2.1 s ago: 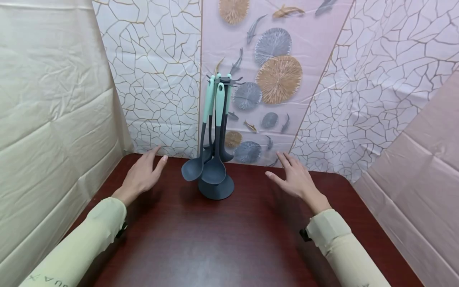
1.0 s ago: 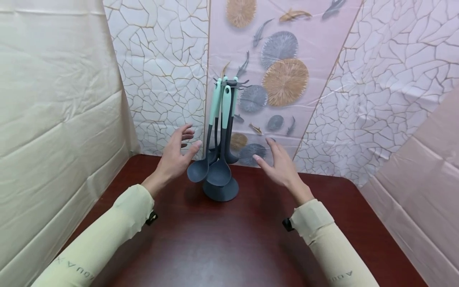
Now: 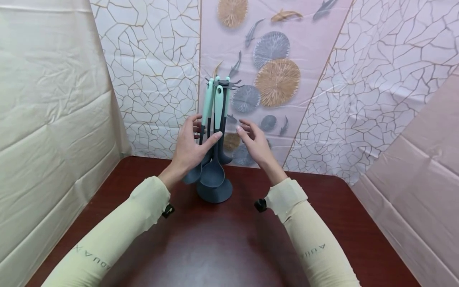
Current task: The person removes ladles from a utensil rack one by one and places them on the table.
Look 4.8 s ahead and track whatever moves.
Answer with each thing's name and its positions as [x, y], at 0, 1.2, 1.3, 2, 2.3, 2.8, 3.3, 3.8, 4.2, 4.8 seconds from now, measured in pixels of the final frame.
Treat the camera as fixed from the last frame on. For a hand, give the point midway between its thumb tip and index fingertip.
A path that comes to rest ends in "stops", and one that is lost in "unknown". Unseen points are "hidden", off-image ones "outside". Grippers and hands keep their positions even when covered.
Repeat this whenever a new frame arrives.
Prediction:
gray ladle with mint handle: [224, 126] [227, 124] [227, 125] [228, 125] [230, 126] [231, 127] [237, 129] [245, 131] [240, 133] [237, 134]
left hand: [215, 124] [223, 124] [223, 123] [224, 126] [224, 125] [223, 127] [222, 126] [224, 127] [229, 125] [229, 114]
right hand: [242, 124] [233, 119] [232, 119] [232, 121] [232, 123] [233, 125] [239, 129] [246, 131] [242, 133] [239, 134]

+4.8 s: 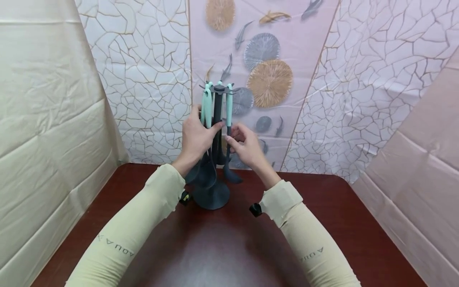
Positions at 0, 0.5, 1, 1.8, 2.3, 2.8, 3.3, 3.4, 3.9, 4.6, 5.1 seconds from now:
right hand: [231, 136] [231, 136] [229, 130] [231, 110] [231, 112] [232, 113] [231, 114] [231, 114] [231, 116] [235, 115] [236, 112]

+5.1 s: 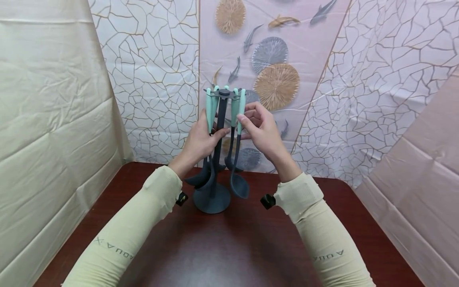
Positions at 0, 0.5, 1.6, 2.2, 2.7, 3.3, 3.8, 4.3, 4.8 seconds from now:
gray ladle with mint handle: [239, 142] [241, 141] [254, 139] [261, 144] [270, 148] [279, 156] [285, 164] [291, 170] [302, 179]
right hand: [244, 114] [247, 112] [259, 108] [265, 113] [273, 117] [282, 123] [286, 131] [294, 137] [302, 145]

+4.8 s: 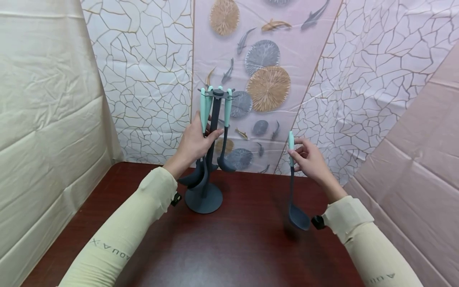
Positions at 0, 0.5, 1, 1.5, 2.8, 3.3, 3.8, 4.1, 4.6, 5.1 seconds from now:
gray ladle with mint handle: [293, 179] [300, 185] [310, 193] [315, 200] [330, 217] [334, 225] [335, 230] stops
right hand: [292, 146] [300, 152] [309, 161] [312, 168] [319, 184] [321, 192] [323, 198] [322, 199] stops

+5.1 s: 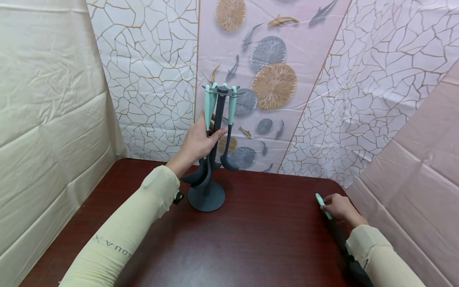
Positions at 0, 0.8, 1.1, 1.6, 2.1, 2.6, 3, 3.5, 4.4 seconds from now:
right hand: [326, 204] [326, 206] [326, 207] [326, 208] [326, 206] [327, 206] [327, 206] [327, 208] [317, 190]

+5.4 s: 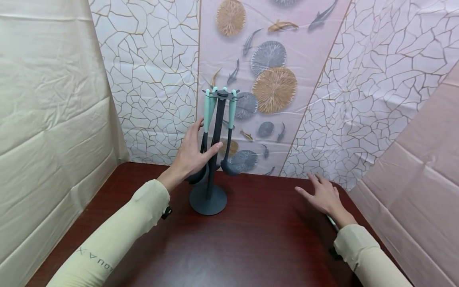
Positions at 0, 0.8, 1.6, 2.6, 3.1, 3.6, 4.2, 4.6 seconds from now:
left hand: [216, 129] [220, 127] [225, 130] [225, 127] [225, 126] [223, 128] stops
right hand: [306, 179] [294, 173] [284, 162] [281, 152] [268, 141] [262, 130] [259, 119] [256, 114]

